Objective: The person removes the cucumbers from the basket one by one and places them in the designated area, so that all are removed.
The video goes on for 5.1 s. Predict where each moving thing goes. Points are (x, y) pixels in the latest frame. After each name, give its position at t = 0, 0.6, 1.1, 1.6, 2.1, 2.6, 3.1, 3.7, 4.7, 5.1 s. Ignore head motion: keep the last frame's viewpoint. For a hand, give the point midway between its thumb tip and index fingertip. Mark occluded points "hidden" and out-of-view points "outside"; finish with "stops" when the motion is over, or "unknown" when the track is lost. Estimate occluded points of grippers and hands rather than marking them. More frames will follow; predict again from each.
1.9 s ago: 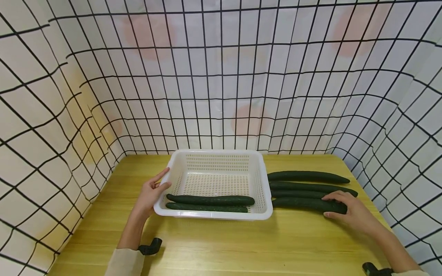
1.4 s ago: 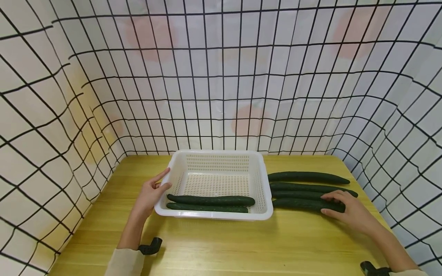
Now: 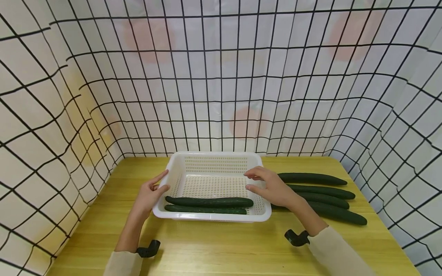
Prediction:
long dark green cucumber: (209, 202) (209, 202) (209, 202) (209, 204) (208, 204) (215, 190) (219, 181) (254, 180) (309, 189) (321, 194)
right hand: (247, 181) (229, 186) (220, 197) (223, 205) (220, 203) (220, 189) (229, 180) (260, 180) (316, 189) (328, 194)

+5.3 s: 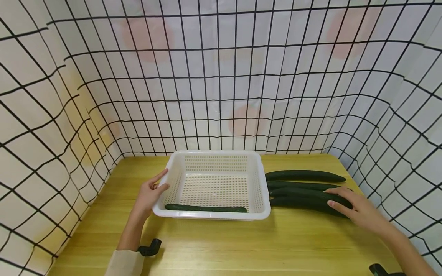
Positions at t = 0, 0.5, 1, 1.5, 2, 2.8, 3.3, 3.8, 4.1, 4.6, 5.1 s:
long dark green cucumber: (321, 196) (316, 211) (316, 212) (317, 214) stops
long dark green cucumber: (206, 209) (206, 209) (206, 209) (206, 209) (206, 209) (206, 209) (206, 209) (206, 209) (206, 209) (206, 209) (218, 205)
right hand: (328, 196) (317, 209) (314, 210) (314, 214) (310, 208) (270, 178) (244, 182) (222, 194) (219, 200) (222, 210) (222, 207)

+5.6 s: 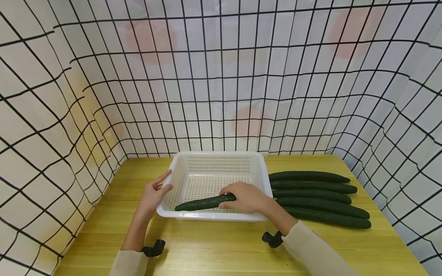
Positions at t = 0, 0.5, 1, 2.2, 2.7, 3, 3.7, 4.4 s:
long dark green cucumber: (217, 202) (230, 187) (255, 183) (314, 196) (323, 209) (322, 218) (317, 226) (317, 226)
right hand: (222, 200) (237, 187) (259, 182) (317, 195) (325, 209) (324, 218) (321, 225) (320, 227)

